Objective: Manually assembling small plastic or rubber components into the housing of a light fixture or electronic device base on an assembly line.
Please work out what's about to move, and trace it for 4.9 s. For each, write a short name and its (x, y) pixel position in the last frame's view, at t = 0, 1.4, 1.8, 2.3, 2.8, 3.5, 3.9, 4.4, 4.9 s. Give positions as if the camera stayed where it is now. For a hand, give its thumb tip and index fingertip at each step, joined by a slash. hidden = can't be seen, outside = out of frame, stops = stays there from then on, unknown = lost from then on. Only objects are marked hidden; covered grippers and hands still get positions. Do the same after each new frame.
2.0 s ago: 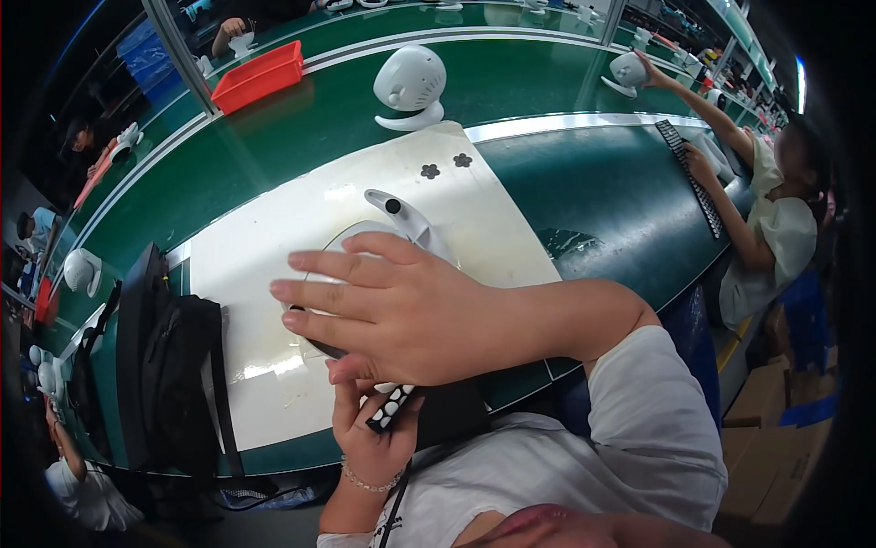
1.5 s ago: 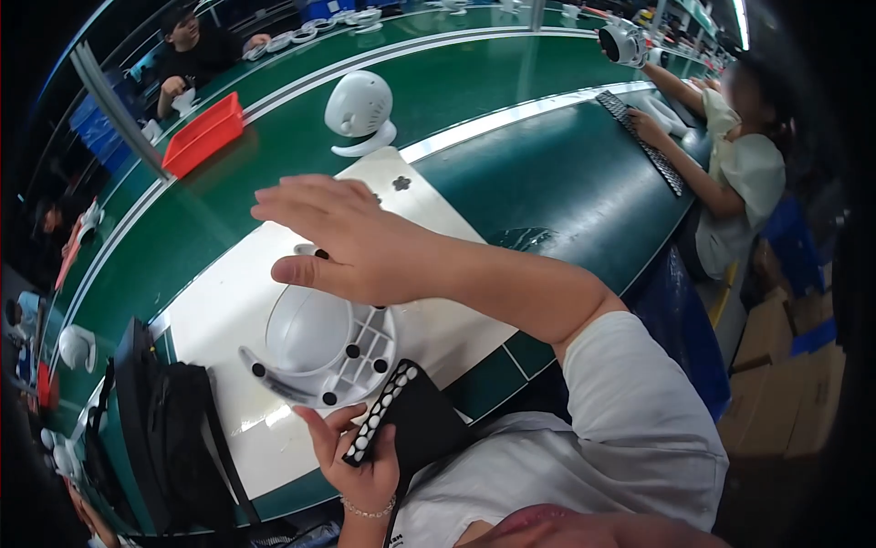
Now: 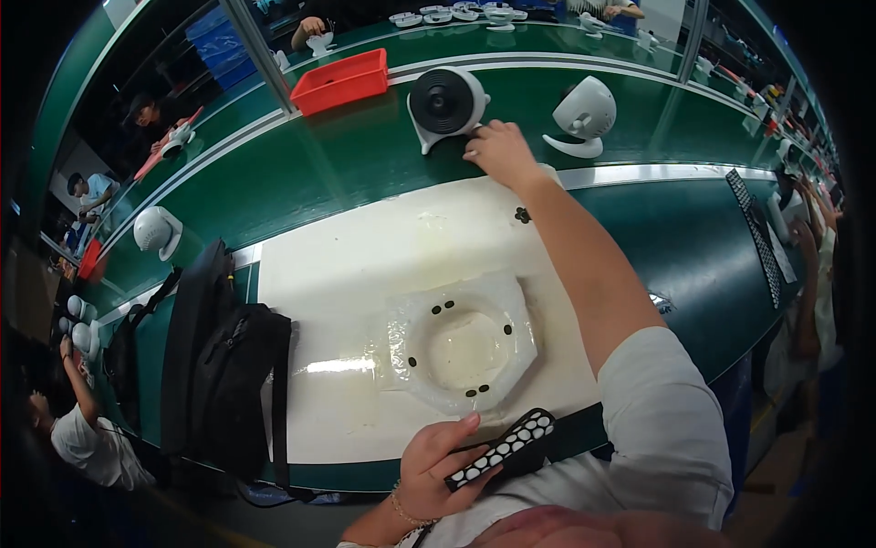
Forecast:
white desk fan: (446, 105) (594, 171) stops
white desk fan: (583, 112) (463, 323) (461, 339) (465, 360) stops
black sheet of adhesive rubber pads: (506, 452) (499, 443) (496, 442) (476, 457) (483, 449) (486, 456) (480, 461) (480, 463) (472, 456)
left hand: (493, 465)/(485, 448) (481, 443)/(469, 437) (480, 446)/(467, 437) (458, 460)/(444, 435) (466, 449)/(450, 445) (477, 446)/(462, 446) (482, 448)/(460, 446) (472, 449)/(457, 441) (471, 455)/(461, 443)
right hand: (467, 158)/(472, 154) (501, 268)/(479, 264) (507, 302)/(493, 280) (531, 462)/(499, 428) (528, 443)/(515, 419) (521, 444)/(500, 449) (501, 477)/(468, 487) (498, 487)/(470, 508) (491, 494)/(466, 524)

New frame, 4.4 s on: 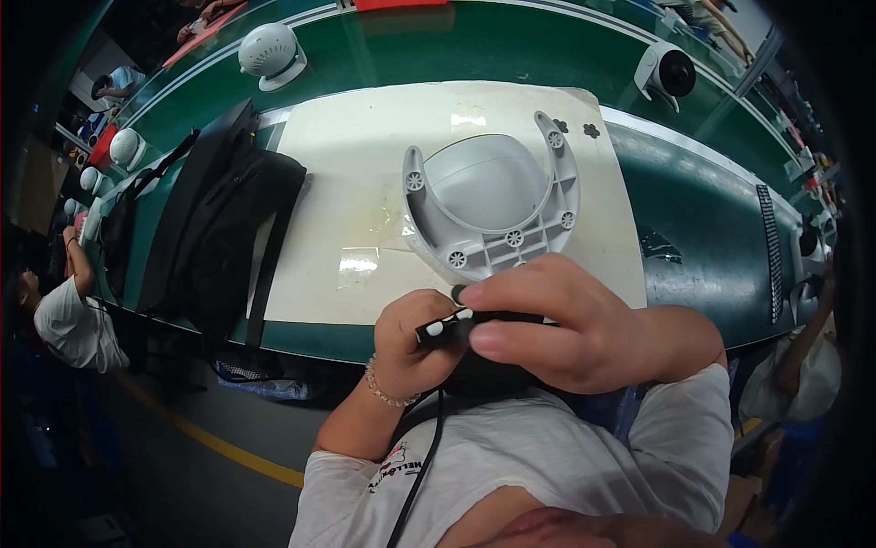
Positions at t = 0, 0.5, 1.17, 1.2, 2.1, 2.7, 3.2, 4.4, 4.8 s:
black sheet of adhesive rubber pads: (472, 345) (465, 338) (503, 330) (505, 330) (503, 328) (501, 331) (503, 329) (508, 321) (510, 320)
round black rubber pad: hidden hidden (538, 178) (532, 179) (535, 269) (525, 268) stops
round black rubber pad: hidden hidden (555, 142) (550, 142) (549, 218) (530, 234) (525, 253) (571, 223) (569, 221)
left hand: (466, 329)/(455, 312) (464, 338)/(458, 318) (486, 327)/(475, 309) (485, 323)/(476, 309) (491, 307)/(485, 293) (479, 309)/(490, 288) (487, 306)/(486, 290) stops
right hand: (499, 351)/(473, 348) (488, 363)/(462, 376) (553, 239)/(561, 144) (550, 239)/(555, 145) (556, 274)/(559, 208) (553, 277)/(535, 240) (565, 303)/(534, 264) (575, 236)/(582, 212) (584, 265)/(589, 220)

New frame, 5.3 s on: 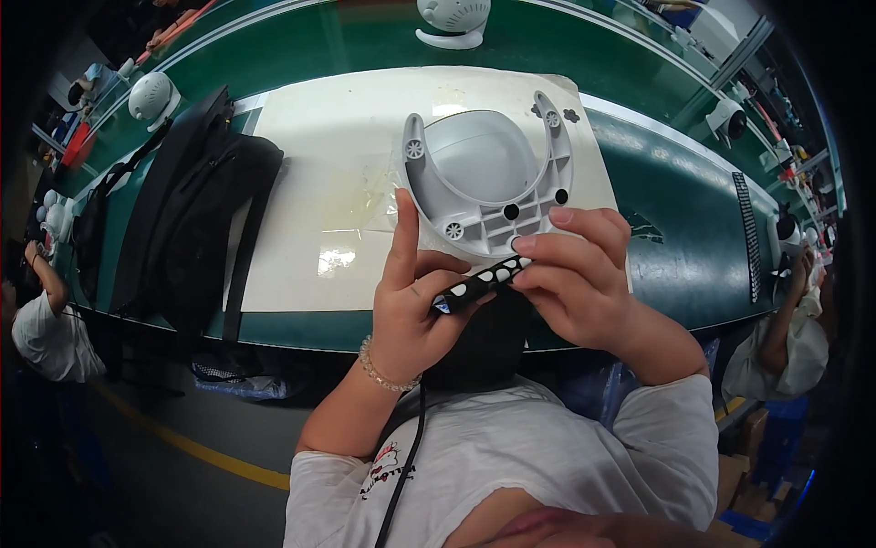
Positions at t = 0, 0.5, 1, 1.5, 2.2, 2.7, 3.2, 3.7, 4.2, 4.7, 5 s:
white desk fan: (483, 177) (483, 177) (483, 177) (483, 177) (483, 177) (483, 177) (483, 177) (483, 177) (483, 177) (498, 175) (467, 38)
black sheet of adhesive rubber pads: (489, 307) (487, 303) (481, 319) (490, 312) (501, 300) (505, 301) (505, 304) (500, 305) (499, 305) (504, 317) (509, 318)
round black rubber pad: hidden hidden (476, 274) (452, 176) (444, 172) (434, 148) (419, 155) (419, 155) (419, 155) hidden hidden
round black rubber pad: hidden (507, 313) (500, 257) (470, 125) (494, 134) (420, 27) (485, 94) (558, 121) (552, 125) hidden hidden
left hand: (481, 288)/(465, 277) (481, 289)/(461, 275) (475, 289)/(461, 277) (482, 288)/(468, 276) (478, 290)/(472, 275) (487, 295)/(473, 281) (482, 296)/(471, 281) (483, 289)/(464, 283) (482, 294)/(461, 287) (482, 311)/(470, 297) (486, 328)/(474, 305)
right hand: (526, 285)/(528, 281) (511, 320)/(505, 321) (494, 305)/(486, 264) (482, 242)/(472, 132) (485, 238)/(447, 156) (446, 141)/(421, 39) (512, 167)/(491, 117) (572, 118)/(563, 120) (565, 143)/(564, 124) (552, 83)/(539, 117) (501, 33)/(494, 32)

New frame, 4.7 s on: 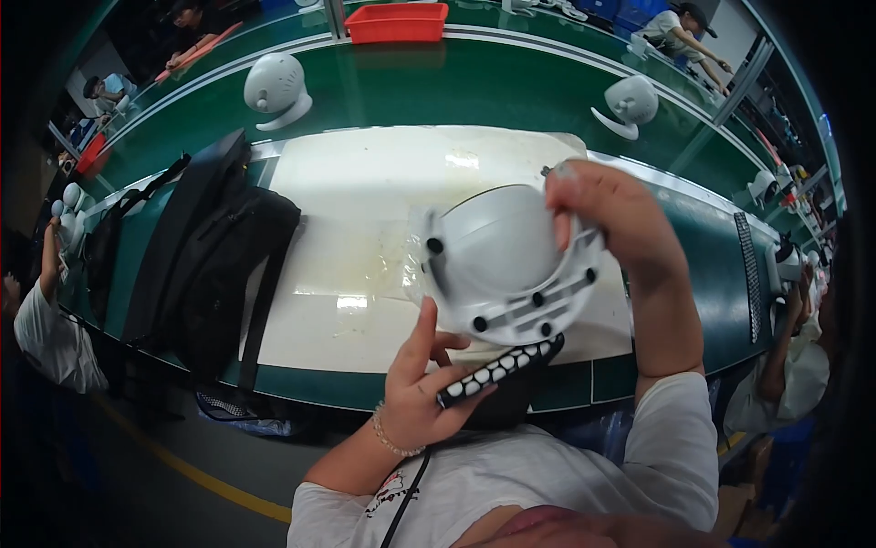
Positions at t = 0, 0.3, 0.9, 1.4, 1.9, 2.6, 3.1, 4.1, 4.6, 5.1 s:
white desk fan: (506, 258) (480, 98) (529, 69) stops
white desk fan: (630, 104) (630, 104) (630, 104) (641, 113) (500, 255) (487, 255) stops
black sheet of adhesive rubber pads: (506, 384) (511, 385) (503, 387) (504, 381) (498, 369) (488, 380) stops
left hand: (486, 377)/(475, 365) (489, 392)/(479, 373) (475, 411)/(481, 378) (483, 398)/(483, 369) (479, 375)/(474, 354) (478, 375)/(467, 353) (472, 367)/(456, 363) (474, 376)/(458, 373) (473, 375)/(461, 366) (474, 374)/(455, 371)
right hand: (563, 167)/(548, 199) (513, 93)/(507, 93) (598, 119)/(610, 112) (643, 116)/(645, 118) (548, 173)/(518, 187) (525, 363)/(537, 335) (540, 349)/(547, 340) (541, 364)/(534, 342) (583, 312)/(570, 304) (540, 357)/(534, 351)

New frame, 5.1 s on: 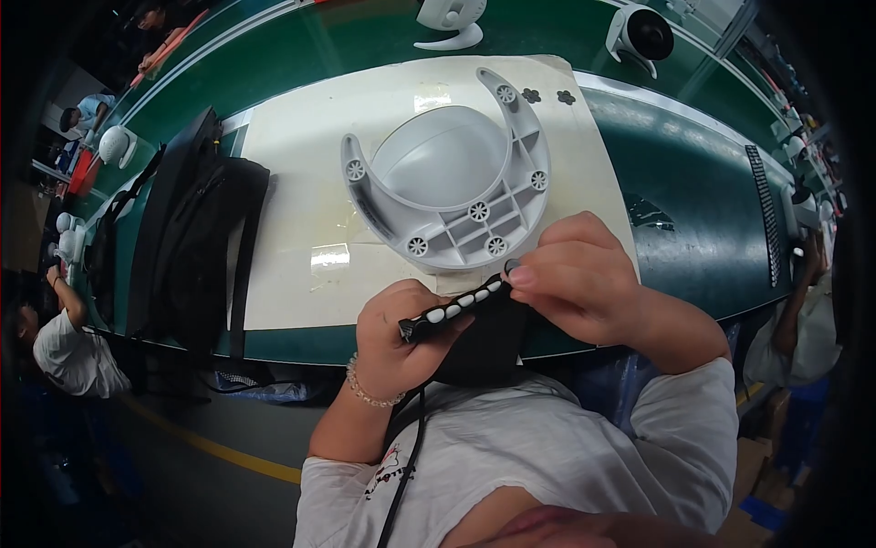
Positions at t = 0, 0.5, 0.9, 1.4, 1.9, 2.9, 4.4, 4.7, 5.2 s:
round black rubber pad: hidden hidden hidden (513, 215) (477, 218) (491, 217) stops
round black rubber pad: hidden (521, 264) (527, 271) (532, 141) (455, 180) (501, 252) stops
round black rubber pad: (512, 267) (552, 267) (556, 295) (578, 119) (495, 201) (537, 245) (549, 187) stops
left hand: (461, 319)/(438, 316) (449, 320)/(435, 313) (461, 313)/(427, 329) (464, 316)/(444, 307) (473, 301)/(457, 286) (466, 297)/(454, 279) (471, 321)/(439, 310) (474, 322)/(442, 305) (476, 314)/(448, 298)
right hand: (529, 294)/(516, 287) (521, 297)/(547, 278) (527, 303)/(537, 300) (542, 226)/(577, 114) (513, 230)/(481, 210) (540, 267)/(520, 253) (512, 303)/(507, 272) (515, 301)/(504, 278) (491, 314)/(482, 305)

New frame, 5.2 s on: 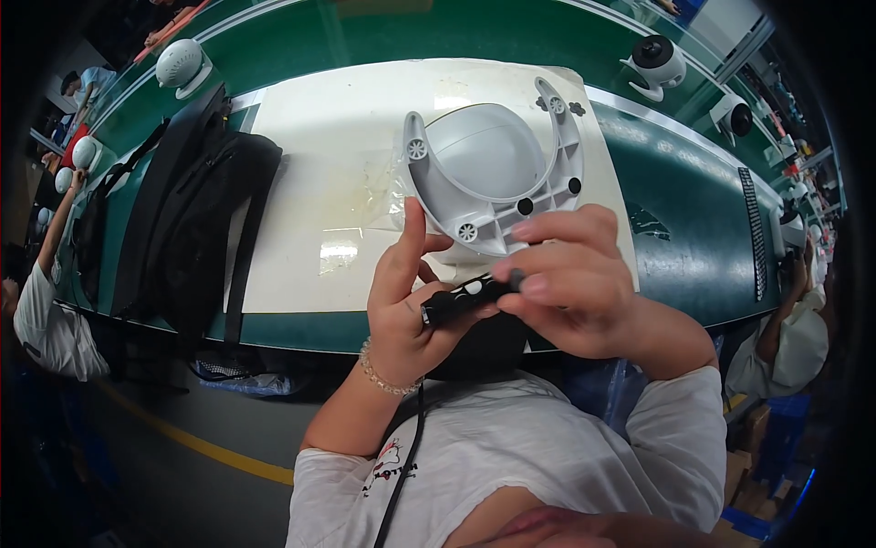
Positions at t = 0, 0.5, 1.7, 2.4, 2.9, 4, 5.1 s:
white desk fan: (491, 170) (491, 170) (491, 170) (491, 170) (491, 170) (491, 170) (526, 138)
black sheet of adhesive rubber pads: (479, 318) (471, 325) (484, 312) (493, 309) (497, 307) (493, 304) (460, 313)
round black rubber pad: hidden (477, 306) (495, 226) (425, 149) (424, 148) (424, 148) hidden
round black rubber pad: (516, 279) (526, 349) hidden (415, 99) (527, 50) (560, 101) hidden
left hand: (492, 304)/(466, 286) (478, 298)/(461, 290) (493, 294)/(466, 280) (496, 295)/(468, 286) (496, 293)/(459, 293) (488, 289)/(453, 292) (446, 324)/(419, 302)
right hand: (514, 301)/(517, 287) (503, 347)/(500, 354) (500, 270)/(478, 245) (466, 160)/(420, 114) (525, 132)/(526, 53) (572, 94)/(564, 100) (585, 49)/(557, 69)

